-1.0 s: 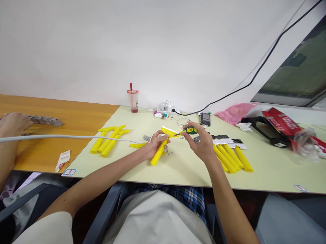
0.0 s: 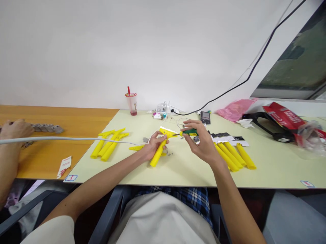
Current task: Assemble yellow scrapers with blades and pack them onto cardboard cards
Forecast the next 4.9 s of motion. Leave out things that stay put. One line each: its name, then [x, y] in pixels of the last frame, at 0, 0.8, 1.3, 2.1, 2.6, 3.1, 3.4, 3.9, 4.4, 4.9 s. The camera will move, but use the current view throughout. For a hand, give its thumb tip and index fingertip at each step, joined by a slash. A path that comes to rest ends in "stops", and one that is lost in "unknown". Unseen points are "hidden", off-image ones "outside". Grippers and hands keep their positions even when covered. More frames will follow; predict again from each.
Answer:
green and yellow screwdriver: [187, 133] [186, 134] [185, 134] [186, 133] [185, 134] [188, 136] [190, 137] [192, 136] [188, 136] [190, 139]
right hand: [185, 134]/[184, 128] [182, 136]/[182, 127] [181, 136]/[182, 132] [182, 136]/[182, 129] [182, 136]/[182, 131] [179, 137]/[191, 136] [180, 133]/[196, 137] [183, 128]/[201, 137] [182, 136]/[184, 134] [184, 142]/[184, 139]

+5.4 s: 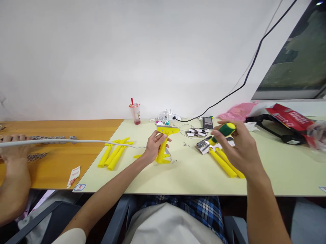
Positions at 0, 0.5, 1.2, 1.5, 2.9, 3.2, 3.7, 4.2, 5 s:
yellow scraper with blade: [163, 145] [164, 139] [161, 142] [161, 143] [150, 130] [149, 128] [152, 130] [152, 129] [155, 127]
green and yellow screwdriver: [222, 132] [202, 127] [198, 129] hidden [180, 140] [179, 141] [177, 142] [179, 142] [183, 138]
black and white cardboard card: [198, 131] [198, 131] [188, 131] [188, 131] [147, 131] [148, 132] [155, 133] [159, 132] [177, 126]
left hand: [168, 135]/[165, 133] [170, 130]/[168, 128] [167, 132]/[165, 131] [166, 132]/[165, 131] [143, 123]/[140, 118] [142, 123]/[140, 119] [148, 124]/[145, 119] [148, 123]/[145, 117] [152, 124]/[150, 119]
right hand: [213, 133]/[218, 125] [194, 130]/[201, 129] [190, 128]/[198, 130] [191, 129]/[198, 130] [171, 140]/[173, 129] [170, 142]/[171, 131] [168, 144]/[167, 134] [169, 141]/[169, 133] [177, 134]/[175, 127]

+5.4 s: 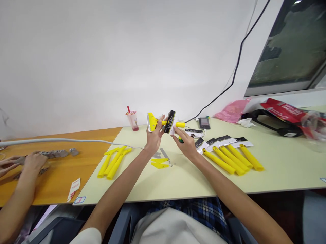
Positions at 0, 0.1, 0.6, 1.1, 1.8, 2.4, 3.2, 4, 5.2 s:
yellow scraper with blade: [166, 123] [171, 119] [179, 117] [178, 126] [181, 125] [181, 124] [180, 125] [180, 121] [179, 121]
green and yellow screwdriver: [181, 139] [183, 137] [189, 140] [187, 146] [187, 146] [188, 147] [188, 146] [189, 143] [196, 131]
black and white cardboard card: [171, 122] [175, 118] [179, 118] [179, 123] [181, 118] [180, 109] [177, 111] [176, 106] [169, 122]
left hand: [163, 118]/[160, 114] [168, 114]/[165, 111] [176, 107]/[176, 105] [177, 112]/[180, 108] [181, 123]/[180, 106] [169, 101]/[177, 103] [168, 106]/[175, 109] [158, 95]/[173, 96] [150, 93]/[163, 98]
right hand: [173, 135]/[173, 127] [175, 134]/[177, 126] [183, 125]/[184, 128] [179, 130]/[178, 134] [181, 128]/[179, 130] [183, 128]/[179, 128] [181, 131]/[177, 133] [181, 129]/[179, 134] [186, 126]/[187, 120]

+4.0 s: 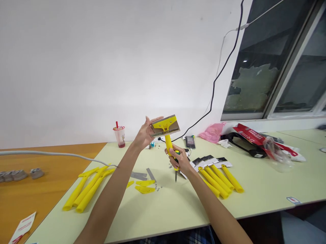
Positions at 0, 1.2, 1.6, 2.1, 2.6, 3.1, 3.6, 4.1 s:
yellow scraper with blade: [168, 141] [167, 141] [173, 137] [170, 136] [162, 137] [163, 141] [163, 139] [179, 149]
green and yellow screwdriver: [176, 164] [182, 151] [187, 150] [183, 152] [174, 155] [175, 155] [176, 155] [200, 163]
black and white cardboard card: [165, 127] [157, 141] [162, 131] [159, 123] [156, 120] [152, 131] [154, 128] [161, 140]
left hand: [149, 115]/[162, 117] [141, 113]/[153, 118] [145, 120]/[168, 131] [159, 131]/[162, 125] [151, 117]/[156, 122] [157, 122]/[164, 118] [154, 121]/[159, 123] [153, 125]/[161, 135]
right hand: [169, 148]/[167, 153] [174, 146]/[175, 140] [179, 143]/[182, 139] [175, 145]/[178, 140] [166, 151]/[167, 145] [167, 150]/[166, 146] [167, 149]/[167, 144] [191, 160]/[188, 151]

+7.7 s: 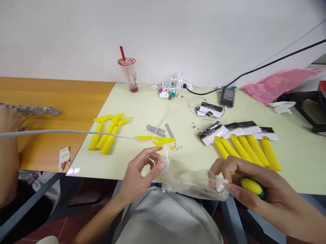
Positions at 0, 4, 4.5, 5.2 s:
green and yellow screwdriver: [251, 187] [168, 143] [169, 145] [192, 140]
yellow plastic clamp plate: [165, 140] [159, 141] [159, 142] [186, 116]
right hand: [219, 178]/[224, 188] [161, 147]/[164, 142] [163, 147]/[165, 145] [184, 120]/[180, 112]

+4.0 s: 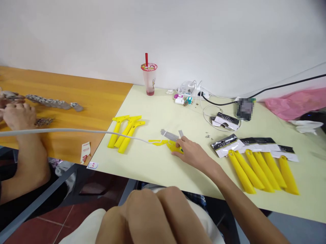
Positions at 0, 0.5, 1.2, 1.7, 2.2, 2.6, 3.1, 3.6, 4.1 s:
green and yellow screwdriver: [181, 149] [183, 152] [212, 153] [231, 154] [242, 175] [235, 161] [212, 142] [210, 142] [218, 147]
yellow plastic clamp plate: [173, 146] [173, 147] [205, 123] [223, 131] [244, 152] [232, 141] [211, 122] [206, 122] [210, 133]
yellow T-shaped scraper handle: [125, 133] [125, 133] [125, 133] [121, 130] [136, 112] [160, 119] [160, 126] [160, 129] [147, 125]
right hand: [174, 152]/[177, 148] [176, 152]/[178, 151] [206, 132]/[201, 124] [218, 139]/[219, 147] [230, 148]/[226, 156] [224, 138]/[223, 146] [207, 122]/[203, 124] [201, 125]/[199, 132] [202, 130]/[200, 136]

